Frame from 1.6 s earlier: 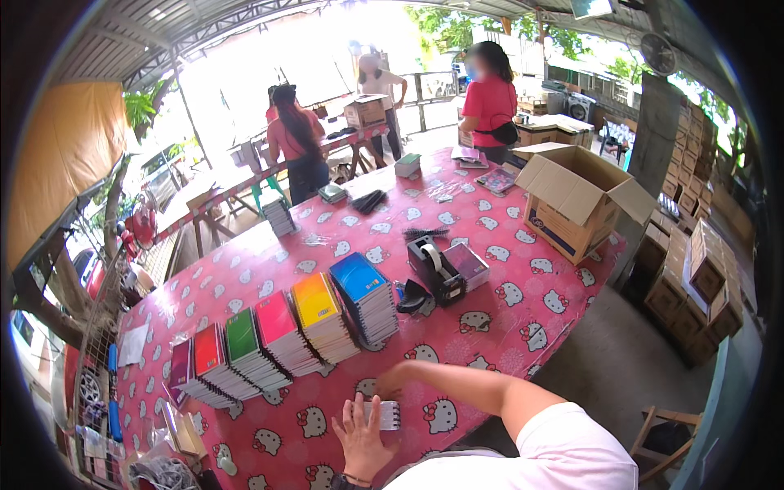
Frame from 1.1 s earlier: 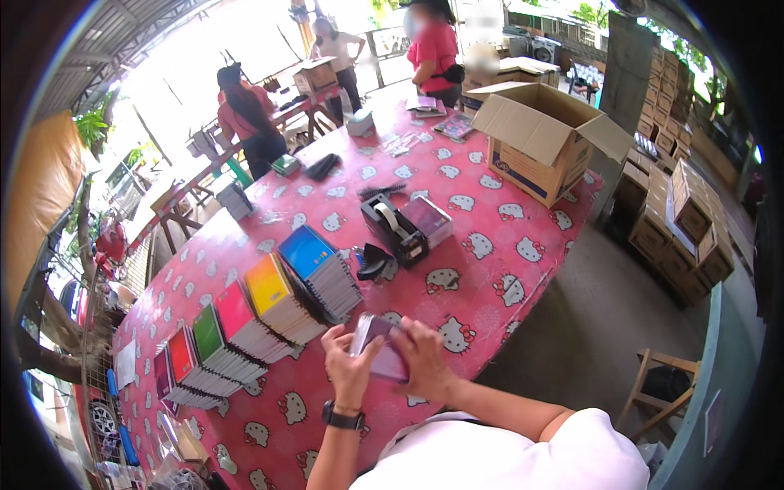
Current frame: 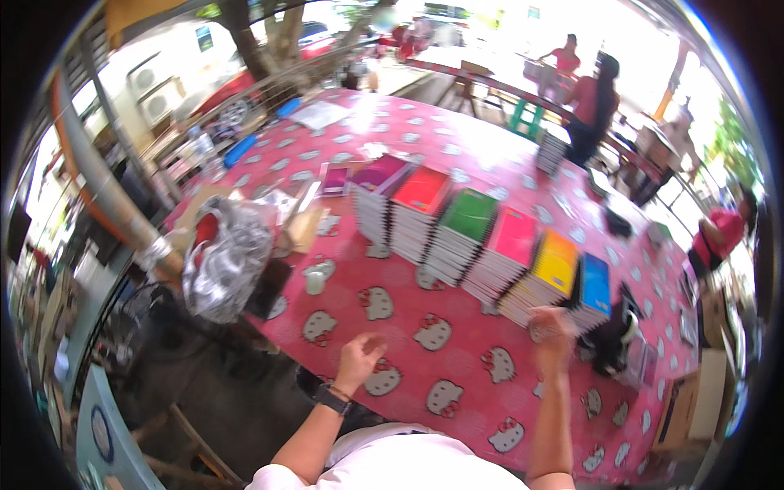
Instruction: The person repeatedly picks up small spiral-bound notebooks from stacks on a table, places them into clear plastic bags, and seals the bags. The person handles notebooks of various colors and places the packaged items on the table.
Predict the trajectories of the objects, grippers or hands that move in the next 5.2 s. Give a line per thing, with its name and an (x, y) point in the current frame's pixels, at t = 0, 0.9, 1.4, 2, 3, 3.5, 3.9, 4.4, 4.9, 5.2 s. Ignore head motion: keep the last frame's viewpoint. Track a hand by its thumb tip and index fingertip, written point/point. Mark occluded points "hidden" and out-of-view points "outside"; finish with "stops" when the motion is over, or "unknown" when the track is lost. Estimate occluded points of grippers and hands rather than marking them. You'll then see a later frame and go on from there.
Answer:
bunch of clear plastic sheets: (292, 203) (285, 256) (431, 334) (456, 354) (453, 344) (442, 335) (369, 294) (281, 210) (292, 226) (298, 269)
single clear plastic wrapper: hidden hidden hidden hidden hidden (479, 377) (520, 359) (447, 335) (391, 330) (393, 331)
left hand: (381, 347)/(379, 338) (224, 328)/(256, 318) (383, 333)/(385, 328) (400, 348)/(403, 350) (401, 334)/(408, 337) (420, 375)/(426, 350) (319, 282)/(319, 278) (287, 234)/(288, 218) (307, 255)/(289, 232) (321, 264)/(300, 240)
right hand: (536, 314)/(535, 312) (303, 308)/(293, 304) (431, 393)/(428, 385) (443, 395)/(443, 390) (445, 367)/(449, 368) (423, 369)/(422, 370) (576, 384)/(569, 384) (421, 380)/(429, 377) (433, 372)/(445, 350) (453, 361)/(471, 338)

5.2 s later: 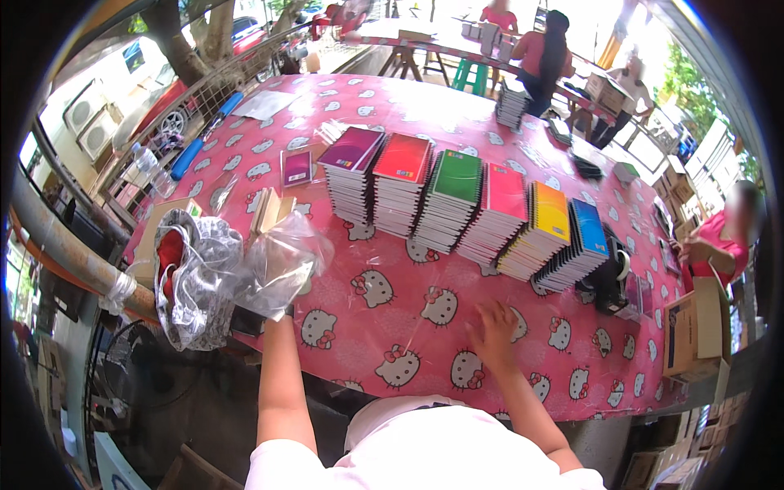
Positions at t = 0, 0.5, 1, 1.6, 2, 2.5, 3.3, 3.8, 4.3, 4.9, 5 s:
bunch of clear plastic sheets: (282, 266) (345, 322) (213, 254) (317, 264) (220, 200) (284, 192) (288, 205) stops
single clear plastic wrapper: (398, 312) (394, 304) (384, 284) (379, 314) (379, 314) (379, 314) (404, 323) (412, 333) stops
purple spiral notebook: (352, 148) (352, 148) (352, 148) (352, 148) (352, 148) (352, 148) (354, 148) (354, 150) (357, 141) (401, 265) (422, 302)
left hand: (306, 255)/(278, 234) (391, 356)/(353, 320) (233, 241)/(218, 222) (365, 287)/(346, 267) (218, 208)/(219, 204) (276, 182)/(267, 170) (356, 176)/(360, 154) (348, 150)/(333, 137) (371, 161)/(355, 142) (396, 286)/(393, 263) (418, 320)/(417, 301)
right hand: (467, 331)/(480, 305) (400, 268)/(405, 260) (441, 232)/(437, 236) (369, 238)/(348, 243) (459, 265)/(441, 260) (437, 296)/(427, 291) (441, 320)/(440, 298) (376, 241)/(370, 232) (410, 252)/(404, 242) (419, 148)/(429, 140) (413, 155)/(438, 143)

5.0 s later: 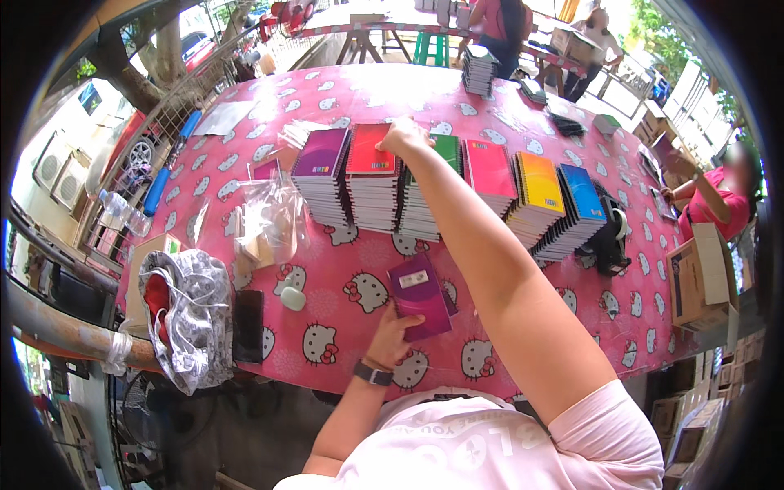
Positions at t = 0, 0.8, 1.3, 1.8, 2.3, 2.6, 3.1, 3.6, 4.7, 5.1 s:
purple spiral notebook: (419, 298) (419, 309) (430, 302) hidden hidden hidden hidden hidden (492, 271) (507, 307)
red spiral notebook: (371, 149) (426, 318) (426, 318) (411, 297) hidden hidden hidden hidden (473, 281) (492, 310)
green spiral notebook: (443, 153) (443, 153) (466, 192) (436, 326) (445, 322) (455, 328) (450, 358) hidden (479, 294) (490, 317)
pink spiral notebook: (489, 168) (489, 168) (489, 168) (487, 166) (423, 324) (424, 325) (429, 329) (411, 292) (478, 300) (486, 324)
yellow spiral notebook: (539, 181) (539, 181) (539, 181) (539, 181) (539, 181) (537, 180) (453, 278) (436, 325) (487, 310) (489, 331)
blue spiral notebook: (582, 194) (582, 194) (582, 194) (582, 194) (582, 194) (582, 194) (582, 194) (572, 187) (490, 320) (483, 339)
left hand: (419, 315)/(414, 295) (420, 315)/(419, 302) (414, 313)/(421, 302) (425, 323)/(429, 313) (420, 316)/(423, 306) (425, 319)/(425, 305) (416, 311)/(426, 305) (426, 323)/(420, 306) (471, 332)/(463, 283) (470, 343)/(466, 290)
right hand: (384, 143)/(408, 125) (413, 258)/(410, 232) (482, 176)/(478, 167) (485, 192)/(492, 180) (462, 326)/(465, 316) (552, 190)/(566, 187) (456, 315)/(454, 297) (583, 203)/(599, 210) (510, 342)/(521, 279) (488, 348)/(505, 304)

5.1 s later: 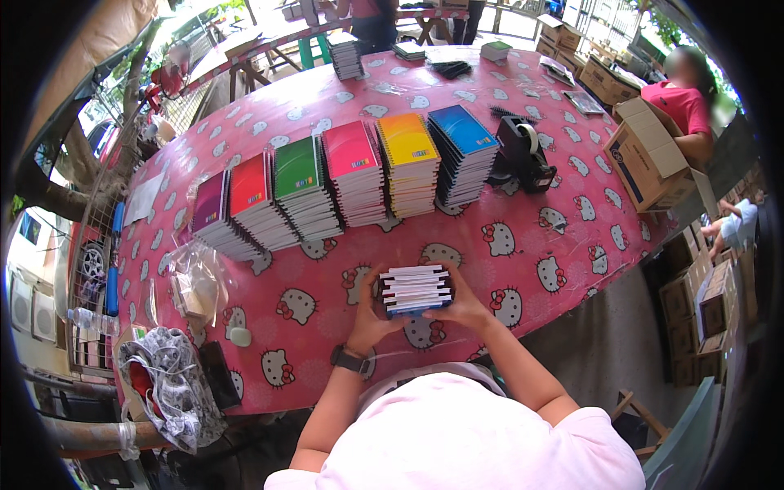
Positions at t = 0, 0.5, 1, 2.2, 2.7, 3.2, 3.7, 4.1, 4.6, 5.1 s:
single clear plastic wrapper: (368, 325) (368, 325) (368, 325) (368, 325) (368, 325) (368, 325) (376, 305) (370, 296) (397, 284) (393, 283)
blue spiral notebook: (415, 309) (416, 316) (412, 310) (402, 270) (404, 278) (396, 282) (397, 282) (395, 284) (402, 284) (402, 284)
left hand: (408, 317)/(384, 268) (418, 322)/(395, 282) (413, 316)/(393, 281) (406, 278)/(376, 267) (409, 286)/(381, 266) (394, 294)/(370, 272) (375, 286)/(370, 276) (325, 301)/(316, 287) (385, 307)/(364, 270) (357, 288)/(360, 278)
right hand: (424, 316)/(428, 266) (415, 322)/(425, 265) (416, 315)/(420, 262) (419, 316)/(403, 293) (407, 222)/(404, 199) (413, 284)/(419, 261) (411, 288)/(407, 257) (408, 292)/(404, 260) (386, 286)/(394, 282) (388, 281)/(397, 281)

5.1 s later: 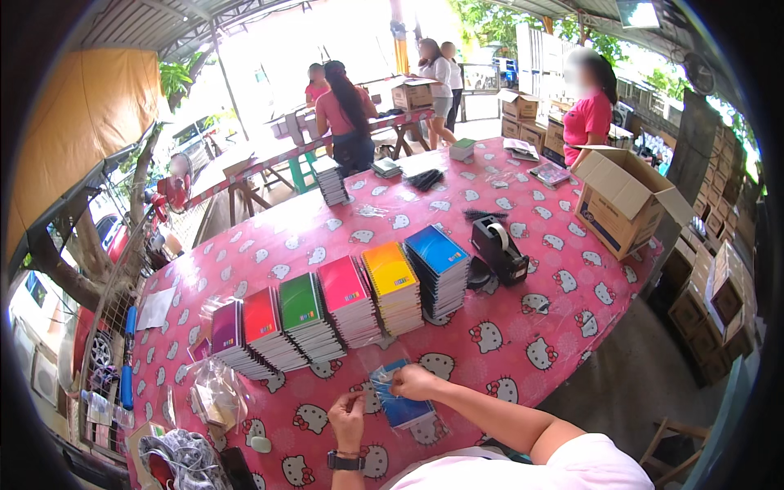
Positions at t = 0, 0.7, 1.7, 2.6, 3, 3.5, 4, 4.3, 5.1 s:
single clear plastic wrapper: (394, 392) (397, 391) (402, 393) (402, 395) (400, 400) (400, 409) (382, 396) (385, 397) (381, 391)
blue spiral notebook: (402, 393) (400, 392) (399, 393) (399, 393) (402, 391) (395, 392) (395, 408) (397, 410) (393, 401)
left hand: (362, 400)/(364, 391) (385, 412)/(382, 392) (408, 412)/(397, 378) (408, 414)/(398, 379) (410, 410)/(398, 371) (391, 433)/(371, 398) (406, 415)/(371, 385) (402, 421)/(363, 395) (398, 442)/(399, 404)
right hand: (389, 391)/(398, 390) (401, 401)/(397, 398) (430, 347)/(430, 315) (484, 298)/(487, 293) (406, 391)/(414, 369) (440, 405)/(420, 371) (410, 417)/(396, 372) (423, 411)/(420, 371) (435, 426)/(397, 419)

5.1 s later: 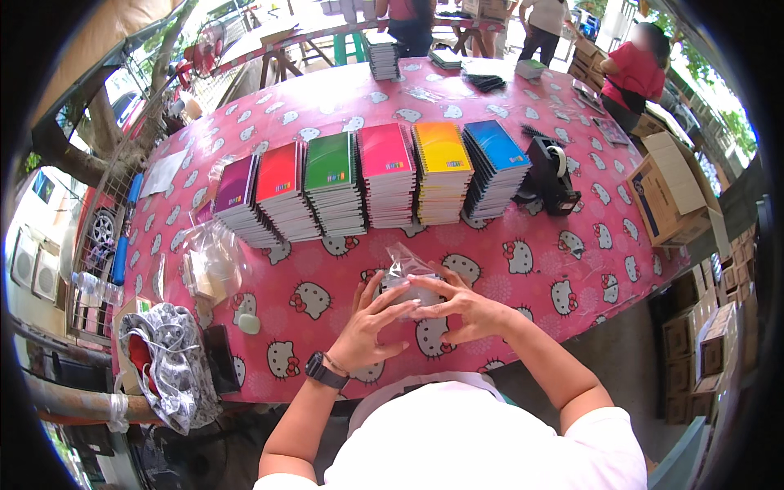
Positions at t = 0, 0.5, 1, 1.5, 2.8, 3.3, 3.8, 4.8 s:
single clear plastic wrapper: (410, 282) (411, 288) (408, 292) (411, 289) (415, 297) (410, 293) (402, 301) (409, 296)
left hand: (403, 347)/(418, 303) (400, 343)/(421, 308) (398, 342)/(416, 310) (401, 348)/(423, 309) (418, 309)/(415, 285) (399, 288)/(375, 255) (427, 340)/(418, 300) (432, 343)/(424, 295)
right hand: (447, 338)/(412, 320) (579, 185)/(580, 184) (573, 198)/(573, 203) (409, 285)/(422, 287) (426, 324)/(416, 282) (414, 292)/(421, 278) (452, 247)/(452, 245) (472, 232)/(473, 238)

